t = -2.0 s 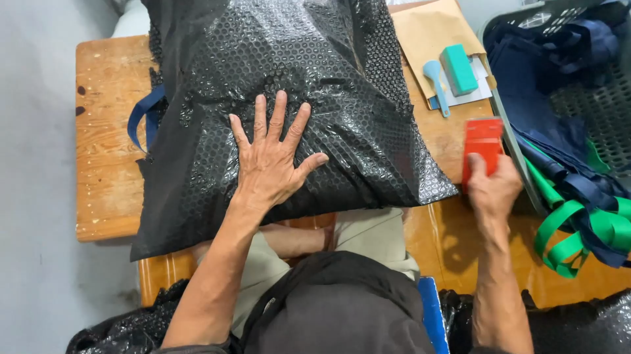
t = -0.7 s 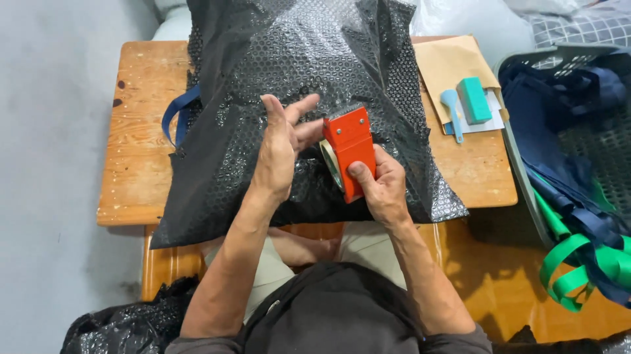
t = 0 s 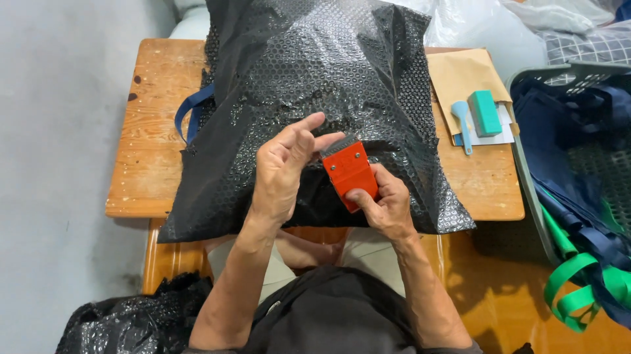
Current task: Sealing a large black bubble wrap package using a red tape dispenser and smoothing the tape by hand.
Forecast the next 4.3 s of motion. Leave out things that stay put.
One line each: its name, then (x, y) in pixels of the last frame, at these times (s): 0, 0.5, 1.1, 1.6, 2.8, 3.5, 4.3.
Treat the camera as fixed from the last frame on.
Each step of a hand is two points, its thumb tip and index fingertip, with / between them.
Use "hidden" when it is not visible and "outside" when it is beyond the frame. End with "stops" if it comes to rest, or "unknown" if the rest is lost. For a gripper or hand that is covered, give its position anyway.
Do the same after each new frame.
red tape dispenser: (350, 174) (338, 179) (345, 240) (344, 245) (346, 240) (347, 232) (463, 207)
left hand: (305, 135)/(321, 116) (309, 134)/(311, 120) (322, 200)/(316, 175) (329, 199)/(315, 174) (319, 180)/(303, 154) (330, 193)/(308, 166) (430, 305)/(431, 304)
right hand: (344, 194)/(350, 182) (338, 199)/(346, 185) (350, 262)/(349, 245) (337, 272)/(349, 256) (338, 263)/(345, 252) (337, 259)/(350, 248) (443, 220)/(451, 196)

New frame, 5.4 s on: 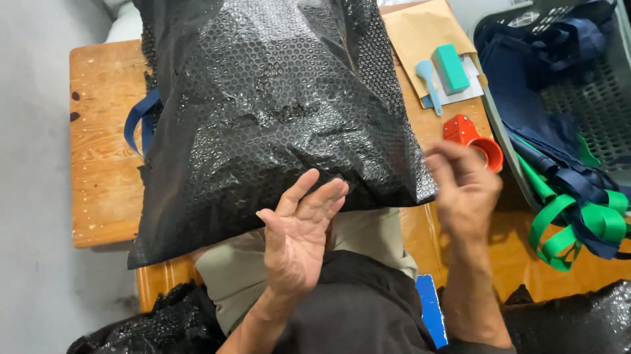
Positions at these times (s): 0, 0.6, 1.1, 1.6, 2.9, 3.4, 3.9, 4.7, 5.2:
piece of clear tape: (340, 188) (332, 184) (330, 193) (326, 195) (316, 203) (345, 199) (322, 114) (314, 73) (308, 59)
left hand: (262, 216)/(313, 174) (265, 217)/(305, 174) (265, 241)/(303, 176) (245, 248)/(290, 167) (324, 270)/(306, 191) (285, 175)/(261, 145) (284, 134)/(267, 102) (270, 116)/(266, 110) (237, 82)/(241, 80)
right hand: (430, 162)/(431, 146) (344, 196)/(343, 196) (335, 207)/(338, 204) (337, 201)/(340, 181) (326, 213)/(328, 211) (354, 215)/(363, 205) (322, 131)/(338, 109) (301, 102)/(325, 76) (272, 116)/(315, 67)

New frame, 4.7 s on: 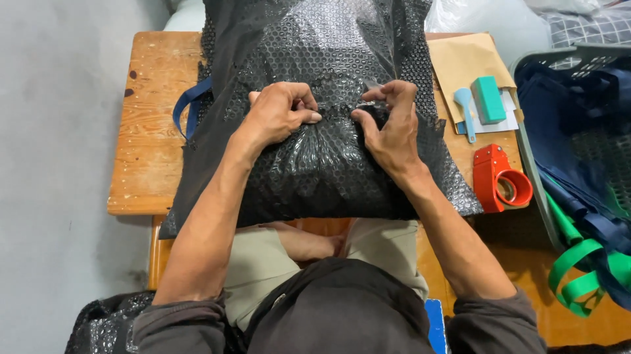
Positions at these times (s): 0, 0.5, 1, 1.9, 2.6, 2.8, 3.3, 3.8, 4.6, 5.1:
piece of clear tape: (371, 87) (367, 73) (367, 75) (330, 93) (300, 115) stops
left hand: (317, 119)/(313, 114) (299, 83)/(301, 81) (288, 116)/(287, 116) (351, 169)/(326, 129) (353, 169)/(332, 125) (353, 168)/(332, 123) (352, 169)/(333, 124) (352, 170)/(332, 136) (352, 170)/(333, 132) (352, 170)/(332, 128)
right hand: (352, 111)/(381, 90) (321, 120)/(373, 81) (322, 121)/(372, 83) (343, 96)/(346, 98) (306, 107)/(314, 113) (307, 105)/(312, 112) (307, 106)/(311, 108) (304, 120)/(315, 110) (302, 114)/(311, 69) (290, 99)/(320, 52)

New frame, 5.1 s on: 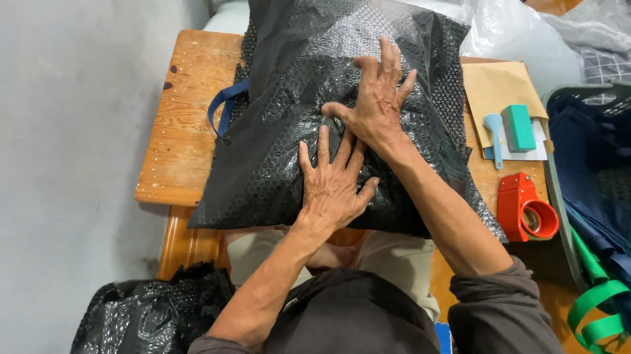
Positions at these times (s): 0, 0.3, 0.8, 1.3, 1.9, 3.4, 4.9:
left hand: (376, 180)/(361, 137) (376, 181)/(361, 139) (377, 181)/(362, 137) (377, 180)/(363, 137) (379, 180)/(365, 137) (378, 179)/(364, 136) (413, 168)/(411, 142)
right hand: (321, 106)/(355, 63) (317, 116)/(352, 67) (330, 110)/(371, 65) (323, 110)/(361, 69) (347, 125)/(360, 79) (415, 155)/(419, 139) (495, 177)/(514, 175)

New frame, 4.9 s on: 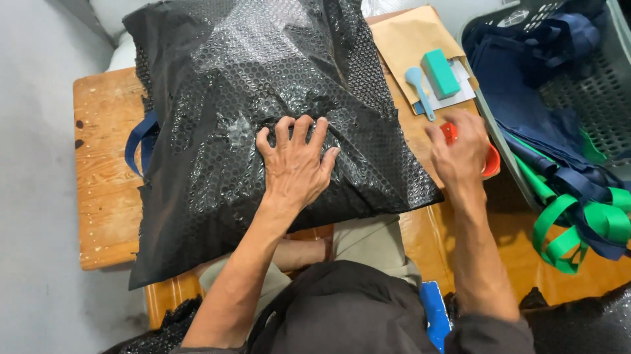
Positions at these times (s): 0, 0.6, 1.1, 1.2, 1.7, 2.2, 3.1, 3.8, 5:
red tape dispenser: (475, 152) (475, 152) (475, 152) (475, 152) (470, 144) (408, 209) (341, 248) (326, 256) (327, 252)
left hand: (333, 147)/(323, 121) (333, 147)/(319, 123) (334, 149)/(322, 121) (333, 149)/(322, 121) (333, 144)/(320, 118) (337, 145)/(316, 119) (310, 210)/(296, 176) (290, 211)/(273, 180) (298, 216)/(280, 185)
right hand: (423, 127)/(442, 118) (301, 90)/(301, 58) (375, 104)/(391, 85) (413, 122)/(438, 113) (456, 158)/(476, 161) (421, 232)/(415, 201) (351, 267)/(344, 246) (324, 292)/(329, 269) (325, 281)/(332, 257)

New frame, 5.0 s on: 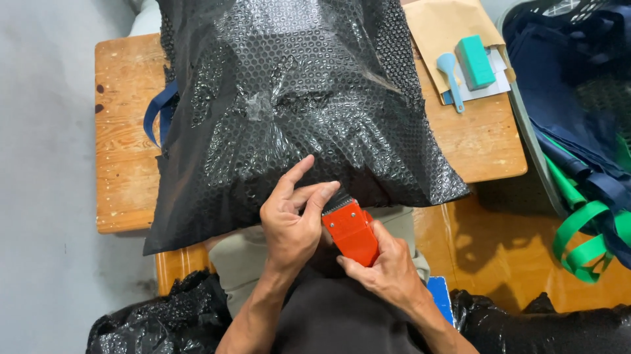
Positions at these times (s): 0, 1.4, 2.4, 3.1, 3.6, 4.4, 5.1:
red tape dispenser: (351, 232) (406, 230) (510, 140) (515, 150) stops
piece of clear tape: (333, 194) (394, 211) (385, 179) (380, 180) (382, 183) (373, 216) (356, 95)
left hand: (326, 193)/(310, 160) (411, 246)/(426, 245) (312, 204)/(356, 152) (302, 221)/(355, 158) (339, 246)/(350, 158) (350, 231)/(344, 139) (369, 156)/(350, 116)
right hand: (345, 262)/(354, 239) (384, 267)/(388, 234) (483, 156)/(515, 155) (409, 173)/(395, 160) (387, 183)/(388, 180) (377, 223)/(388, 224) (367, 90)/(389, 37)

